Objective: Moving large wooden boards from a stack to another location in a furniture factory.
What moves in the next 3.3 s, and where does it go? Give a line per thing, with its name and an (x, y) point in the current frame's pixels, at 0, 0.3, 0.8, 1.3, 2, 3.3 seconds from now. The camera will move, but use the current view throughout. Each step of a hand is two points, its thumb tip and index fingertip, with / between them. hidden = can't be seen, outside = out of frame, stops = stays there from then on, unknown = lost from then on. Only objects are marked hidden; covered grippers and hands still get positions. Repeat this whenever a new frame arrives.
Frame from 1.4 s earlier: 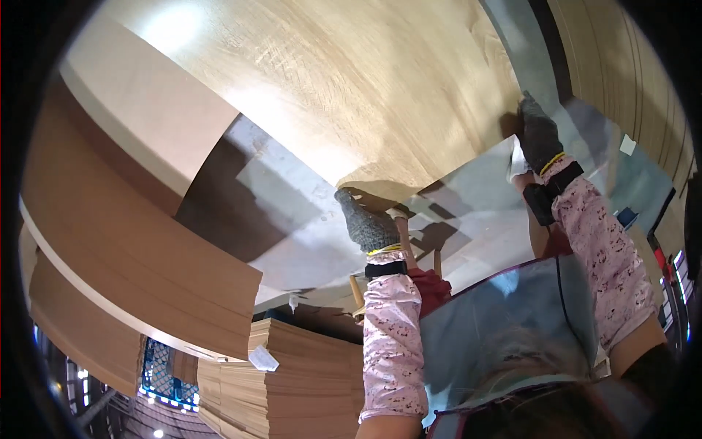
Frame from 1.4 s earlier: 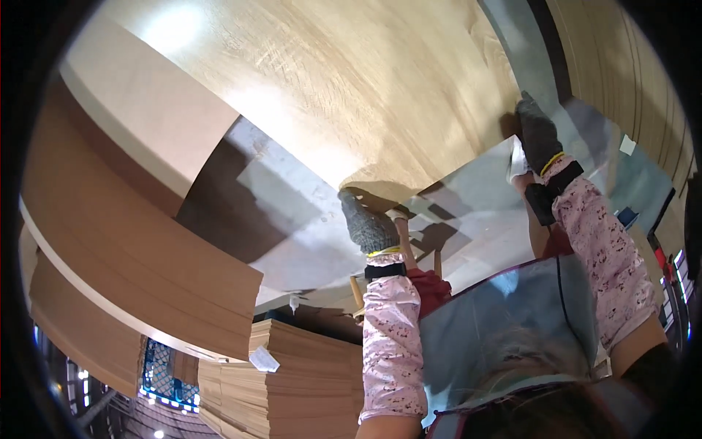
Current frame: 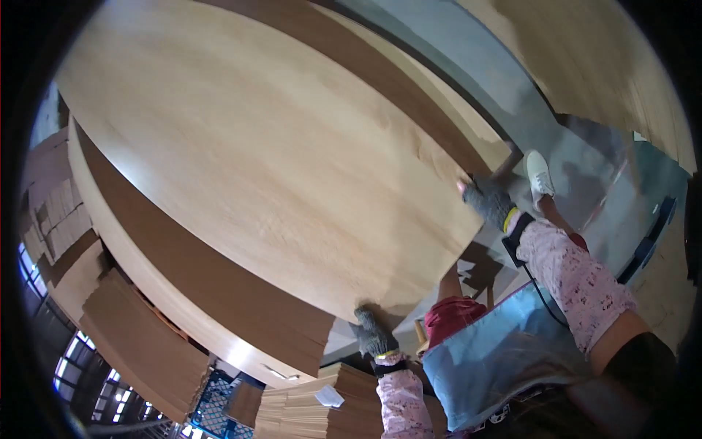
large light wood-grain board: (252, 154) (217, 140) (119, 31) hidden hidden hidden
left hand: (359, 310)/(359, 306) (362, 337)/(362, 333) (346, 363)/(346, 337) outside unknown
right hand: (459, 188)/(466, 187) (498, 242)/(505, 223) unknown

